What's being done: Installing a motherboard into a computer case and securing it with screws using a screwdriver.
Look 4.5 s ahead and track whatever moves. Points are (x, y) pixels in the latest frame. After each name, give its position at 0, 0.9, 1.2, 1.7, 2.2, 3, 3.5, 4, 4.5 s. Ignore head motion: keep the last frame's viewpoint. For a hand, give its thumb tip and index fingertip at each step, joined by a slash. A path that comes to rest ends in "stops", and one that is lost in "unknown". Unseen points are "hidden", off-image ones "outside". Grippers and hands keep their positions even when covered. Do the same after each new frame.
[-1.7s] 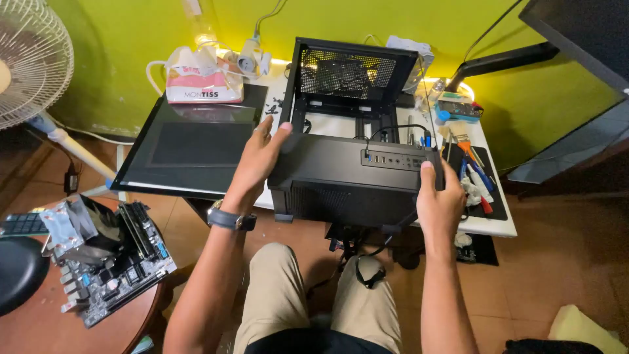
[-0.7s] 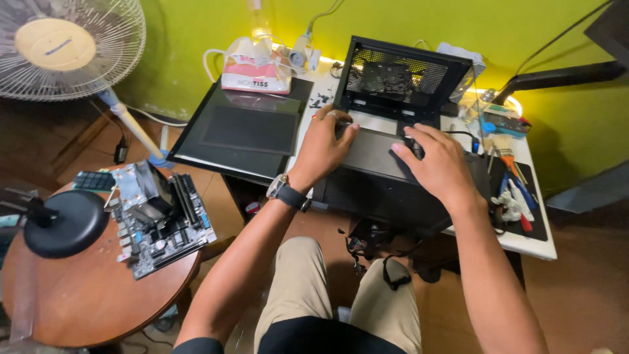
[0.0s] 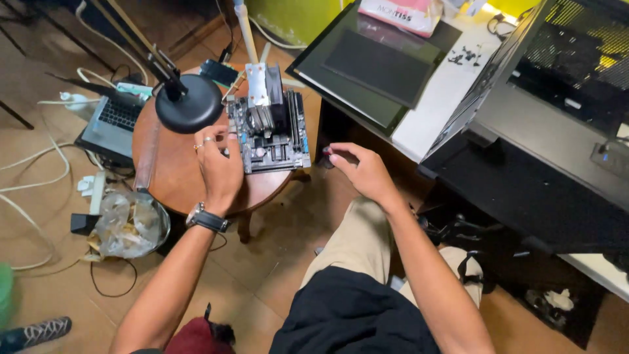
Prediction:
motherboard with tower CPU cooler: (268, 128) (272, 131) (276, 132) (322, 85) outside outside outside outside outside
left hand: (233, 140)/(228, 131) (245, 138)/(236, 136) (250, 131)/(241, 135) (278, 82)/(279, 76) (585, 4)/outside outside outside outside outside/(613, 28)
right hand: (331, 158)/(330, 147) (290, 124)/(301, 133) (299, 127)/(308, 134) (353, 78)/(360, 89) outside outside outside outside outside

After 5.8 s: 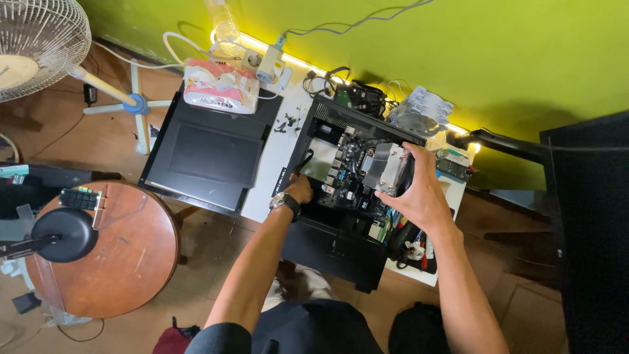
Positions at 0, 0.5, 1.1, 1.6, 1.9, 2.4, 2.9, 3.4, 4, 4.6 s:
motherboard with tower CPU cooler: (364, 174) (367, 171) (333, 167) (330, 166) (327, 165) (326, 164) (325, 160) stops
left hand: (308, 192)/(301, 182) (331, 208)/(321, 204) (360, 227)/(342, 227) (338, 227)/(327, 221) (334, 226)/(326, 220) stops
right hand: (378, 191)/(407, 143) (384, 188)/(415, 137) (344, 177)/(366, 132) (338, 176)/(356, 138) (335, 176)/(353, 140) (331, 173)/(348, 138) (328, 166)/(345, 131) stops

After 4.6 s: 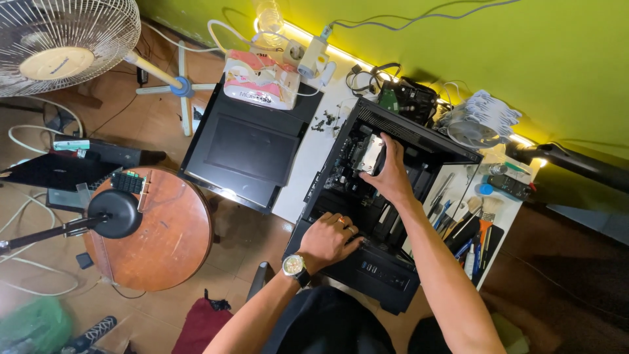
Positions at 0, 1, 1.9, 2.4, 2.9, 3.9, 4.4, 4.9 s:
right hand: (362, 169)/(383, 132) (388, 193)/(394, 182) (382, 183)/(394, 161) (383, 181)/(395, 161) (382, 181)/(395, 161) (368, 182)/(394, 142) stops

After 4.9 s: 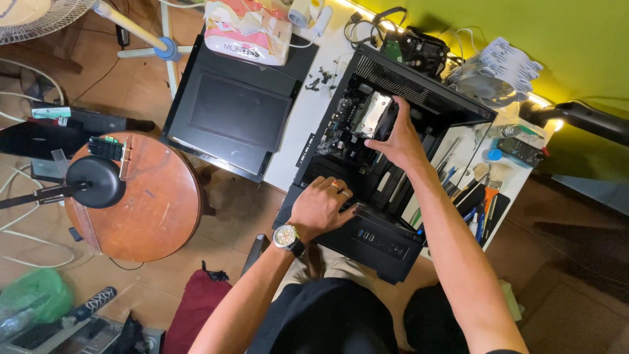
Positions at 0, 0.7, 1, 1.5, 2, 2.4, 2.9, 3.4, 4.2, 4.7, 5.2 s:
black computer case: (378, 163) (378, 163) (378, 163) (378, 163) (378, 163) (379, 169) (389, 170) (388, 168) (376, 167) stops
left hand: (358, 206)/(348, 195) (358, 207)/(348, 195) (360, 207)/(349, 196) (359, 207)/(348, 196) (365, 198)/(353, 191) (361, 189)/(362, 184) (350, 165)/(351, 185) (370, 172)/(366, 176) (351, 166)/(364, 146) (369, 188)/(388, 169) (299, 124)/(312, 118)
right hand: (366, 141)/(395, 99) (362, 127)/(392, 90) (360, 127)/(392, 88) (362, 133)/(394, 86) (374, 190)/(389, 167) (374, 213)/(373, 201) (438, 201)/(434, 188) (472, 209)/(467, 200) (438, 198)/(440, 182) (381, 178)/(382, 171) (379, 184)/(384, 180)

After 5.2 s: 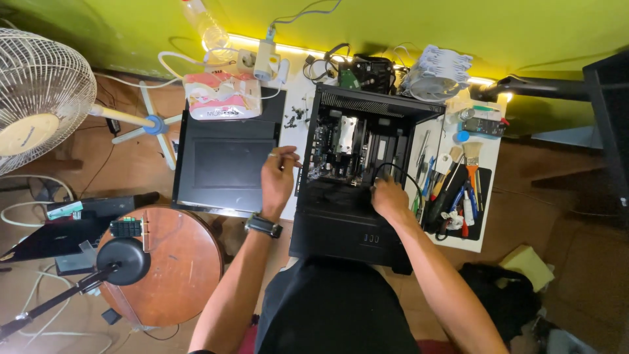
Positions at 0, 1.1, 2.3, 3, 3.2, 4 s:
left hand: (287, 158)/(296, 150) (289, 155)/(291, 152) (308, 144)/(309, 144) (297, 142)/(304, 145) (301, 145)/(308, 149) (307, 154)/(312, 154)
right hand: (372, 190)/(376, 185) (351, 197)/(359, 194) (314, 141)/(305, 133) (306, 100)/(323, 84) (309, 101)/(325, 86) (319, 104)/(316, 98)

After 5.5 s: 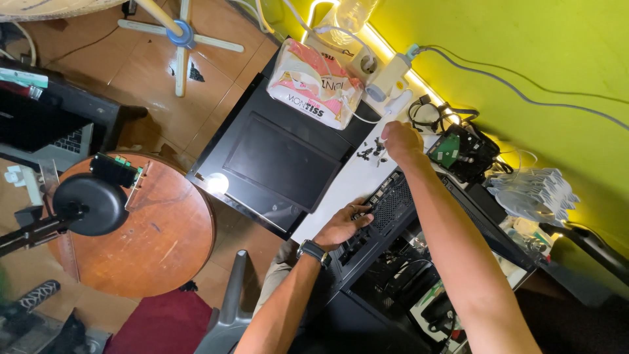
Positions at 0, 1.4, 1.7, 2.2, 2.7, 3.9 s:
left hand: (374, 216)/(371, 208) (376, 216)/(374, 209) (374, 216)/(373, 209) (373, 216)/(371, 209) (370, 214)/(371, 208) (342, 203)/(342, 209)
right hand: (389, 143)/(384, 139) (380, 152)/(378, 149) (378, 164)/(373, 164) (377, 159)/(375, 156) (379, 159)/(380, 157) (353, 185)/(351, 187)

